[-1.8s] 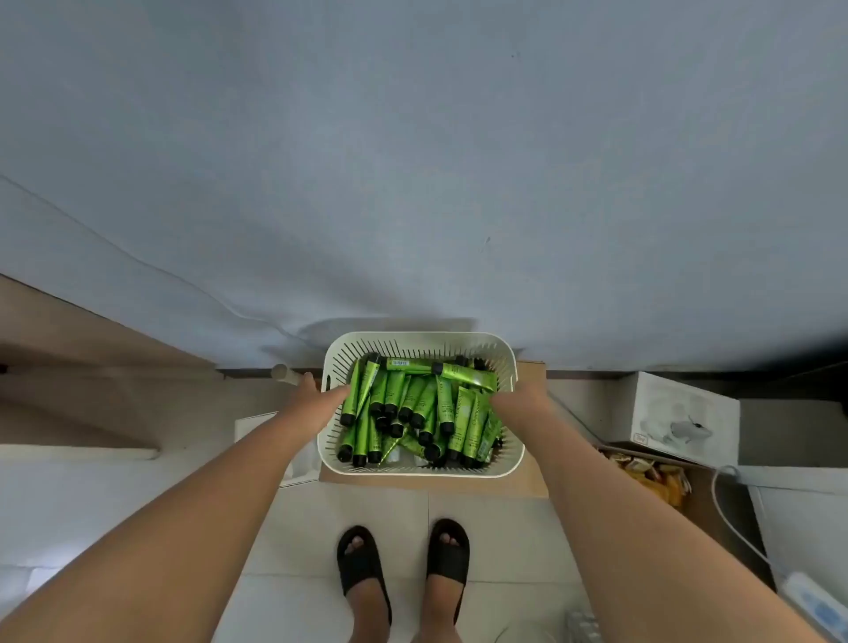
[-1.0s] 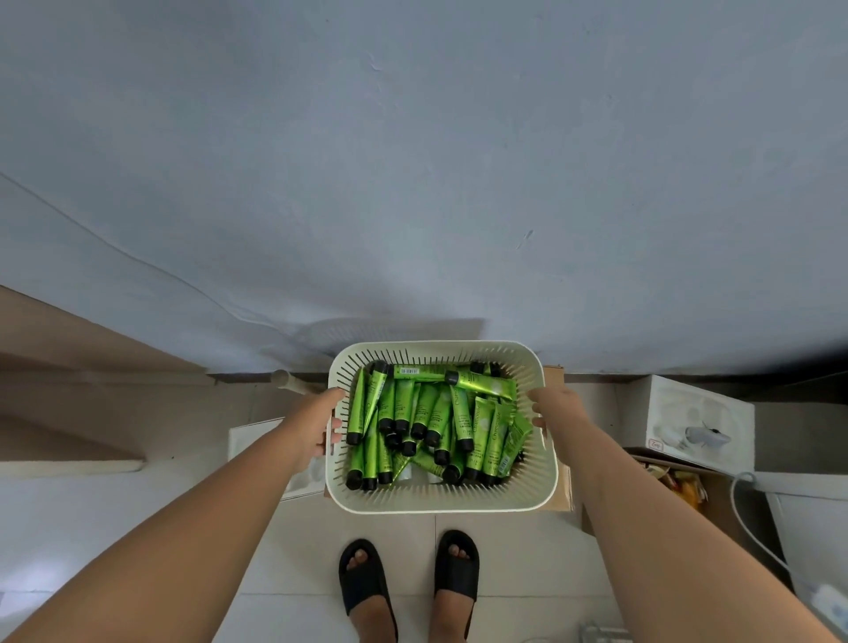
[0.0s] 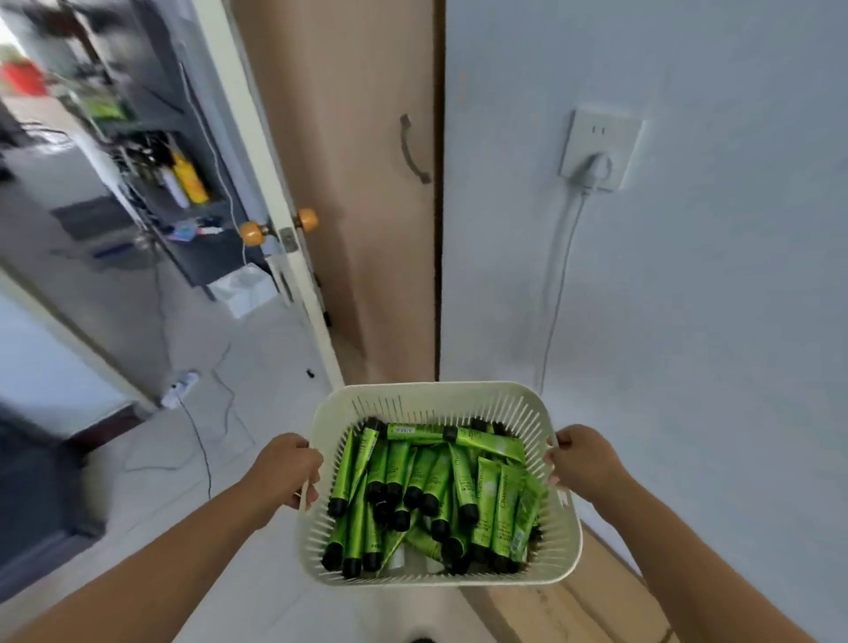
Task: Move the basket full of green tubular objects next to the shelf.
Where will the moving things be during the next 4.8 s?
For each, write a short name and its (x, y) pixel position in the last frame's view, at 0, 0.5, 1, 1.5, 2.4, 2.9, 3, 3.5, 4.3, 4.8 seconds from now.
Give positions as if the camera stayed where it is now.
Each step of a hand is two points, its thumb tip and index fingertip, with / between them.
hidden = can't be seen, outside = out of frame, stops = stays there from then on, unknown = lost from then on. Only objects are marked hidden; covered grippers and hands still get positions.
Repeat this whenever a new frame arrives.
white slotted plastic basket: (437, 484) (236, 525) (31, 548) outside outside outside outside outside outside hidden
left hand: (308, 471)/(310, 468) (41, 625)/(55, 630) outside outside outside outside outside outside unknown
right hand: (561, 462)/(555, 467) (345, 423)/(349, 422) (151, 413)/(154, 414) (40, 355)/(45, 358) outside outside outside outside outside outside

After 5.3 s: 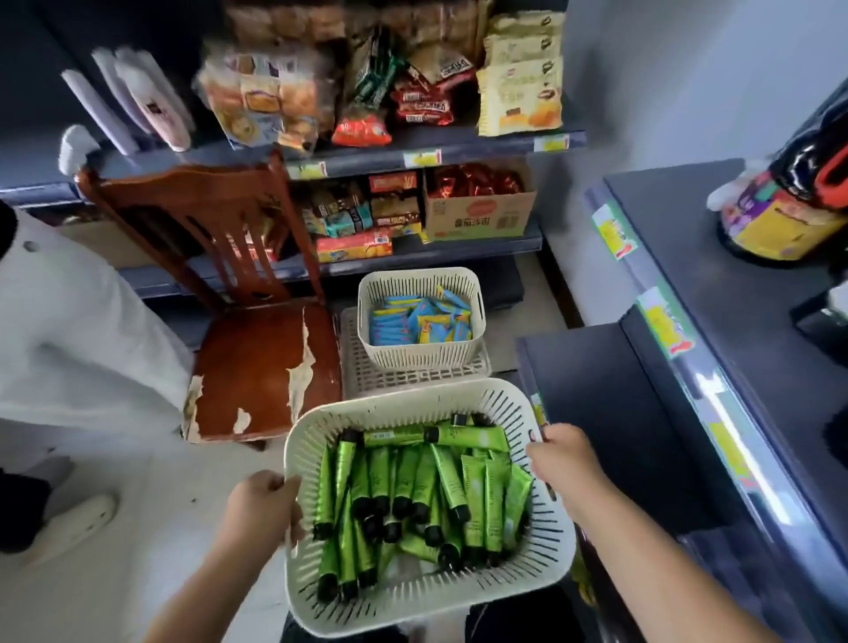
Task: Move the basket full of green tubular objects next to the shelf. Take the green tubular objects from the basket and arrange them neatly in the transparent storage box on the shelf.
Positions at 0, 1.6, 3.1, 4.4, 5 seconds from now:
white slotted plastic basket: (428, 504) (432, 452) (436, 458) stops
green tube with black cap: hidden hidden hidden (533, 461) (615, 527)
green tube with black cap: hidden hidden hidden (562, 466) (645, 533)
left hand: (295, 482)/(293, 511) (370, 438)/(375, 444) (442, 439)/(438, 440) (535, 480)/(529, 466) (606, 539)/(602, 528)
right hand: (531, 454)/(539, 461) (469, 425)/(479, 419) (446, 451)/(456, 437) (545, 478)/(551, 473) (622, 533)/(627, 533)

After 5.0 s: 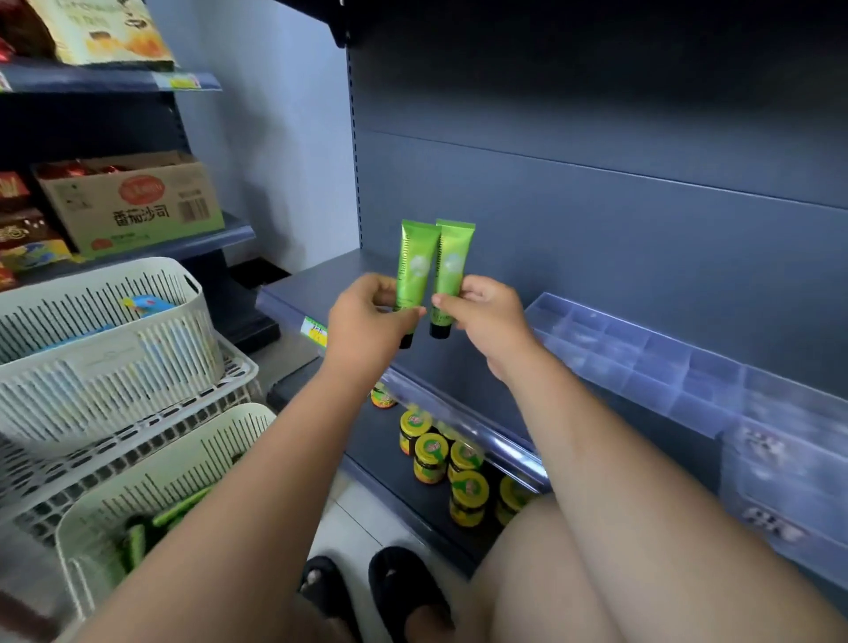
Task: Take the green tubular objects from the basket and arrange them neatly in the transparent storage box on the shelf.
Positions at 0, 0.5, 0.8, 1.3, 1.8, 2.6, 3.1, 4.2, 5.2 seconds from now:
green tube with black cap: (413, 281) (496, 279) (603, 296) (790, 338) (781, 351) (774, 360) (771, 360) (777, 361) (779, 360)
green tube with black cap: (448, 276) (569, 271) (707, 310) outside outside outside outside outside outside
left hand: (419, 310)/(404, 298) (503, 306)/(486, 294) (615, 324)/(596, 315) (789, 361)/(786, 341) (778, 373)/(770, 356) (770, 374)/(760, 355) (768, 372)/(753, 345) (763, 380)/(758, 362) (779, 352)/(734, 329)
right hand: (433, 301)/(438, 298) (556, 297)/(562, 280) (675, 328)/(688, 314) outside outside (846, 401)/outside (847, 397)/outside (843, 400)/outside outside

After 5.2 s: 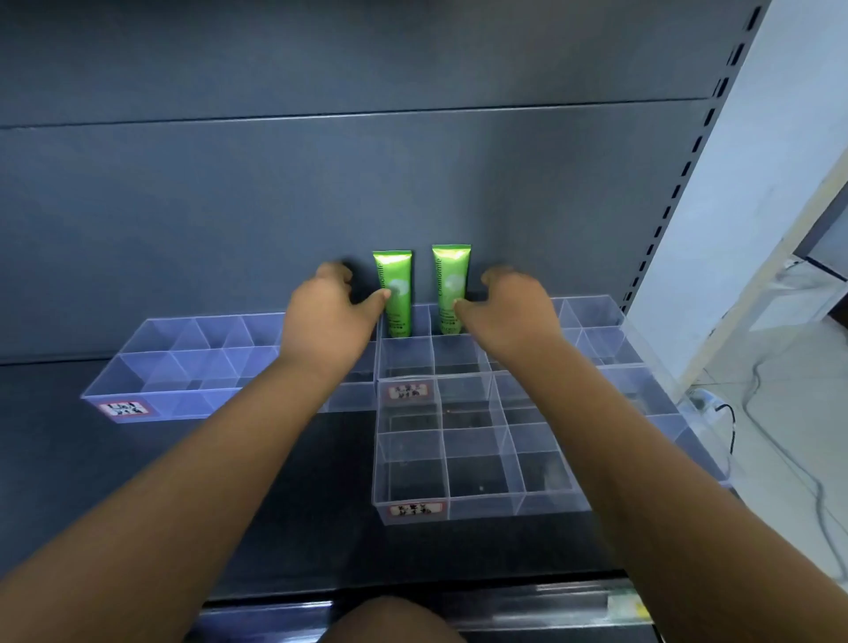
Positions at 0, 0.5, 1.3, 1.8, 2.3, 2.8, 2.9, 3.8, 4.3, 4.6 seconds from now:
green tube with black cap: hidden hidden outside outside outside outside outside outside (51, 429) (208, 421)
left hand: (385, 291)/(347, 279) (61, 411)/(11, 382) unknown
right hand: (463, 303)/(484, 297) (62, 442)/(97, 377) outside outside outside outside outside outside (132, 333)/(119, 375) (223, 379)/(246, 407)

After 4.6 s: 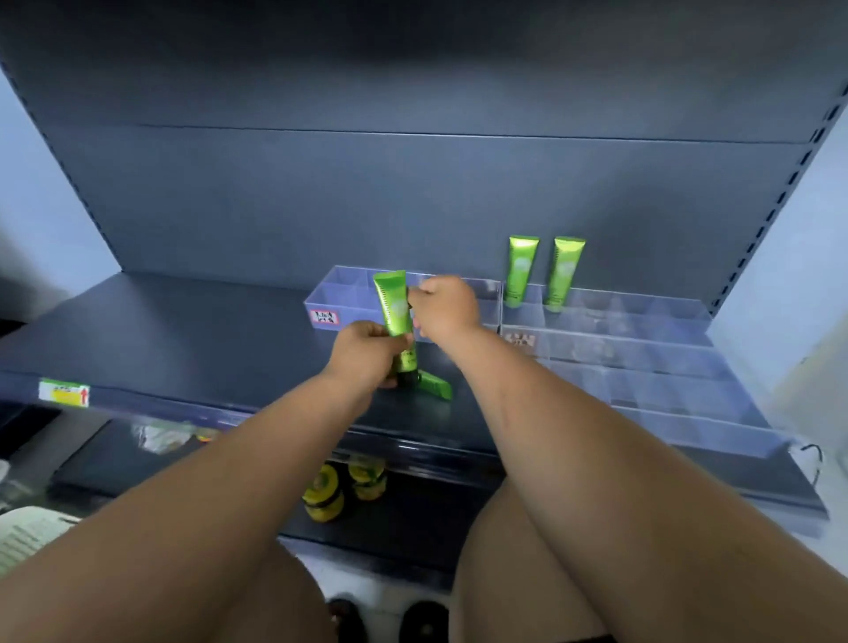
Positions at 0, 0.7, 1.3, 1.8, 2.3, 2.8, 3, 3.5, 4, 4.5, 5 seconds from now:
green tube with black cap: (396, 322) (376, 304) (345, 285) (311, 271) (375, 283) (562, 244) (608, 243) (627, 266) (614, 278) stops
green tube with black cap: (429, 383) (429, 383) (379, 363) (358, 352) (447, 288) (659, 255) (686, 256) (683, 268) (669, 278) stops
left hand: (409, 338)/(398, 342) (376, 327)/(364, 329) (348, 305)/(336, 306) (320, 290)/(308, 269) (380, 294)/(368, 292) (565, 245)/(543, 235) (617, 236)/(586, 230) (635, 259)/(631, 243) (624, 266)/(619, 248) (604, 253)/(617, 240) (603, 248)/(620, 236)
right hand: (410, 297)/(419, 319) (410, 379)/(374, 361) (393, 364)/(369, 372) (380, 362)/(378, 352) (438, 297)/(434, 270) (627, 258)/(632, 253) (650, 258)/(664, 250) (659, 267)/(669, 252) (647, 284)/(655, 265) (645, 284)/(656, 266) (648, 285)/(665, 267)

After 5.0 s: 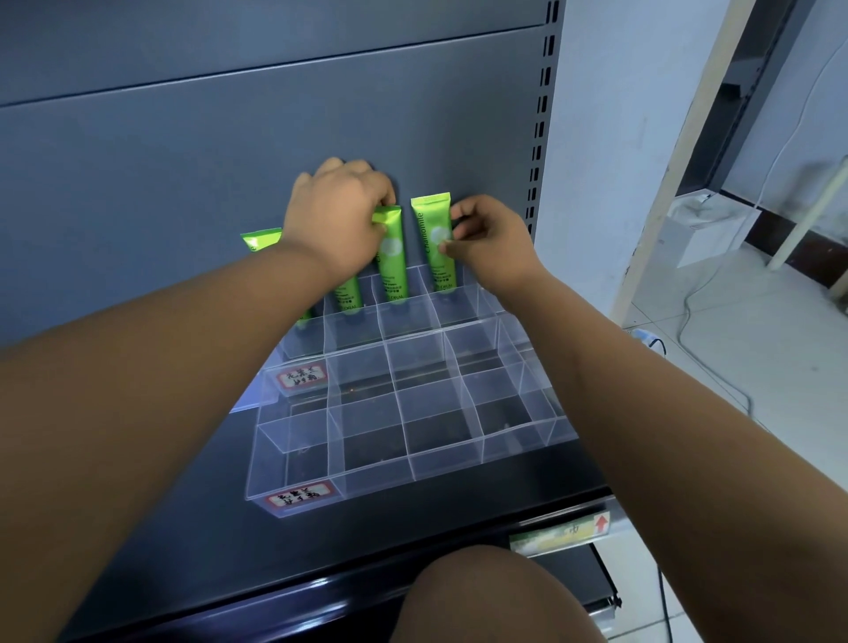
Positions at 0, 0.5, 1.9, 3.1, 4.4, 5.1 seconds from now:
green tube with black cap: (391, 255) (393, 254) (366, 240) hidden hidden hidden
left hand: (370, 219)/(385, 197) (377, 223)/(376, 203) (239, 267)/(181, 231) unknown
right hand: (443, 250)/(452, 223) (446, 246)/(458, 219) (283, 307)/(326, 274) outside outside outside

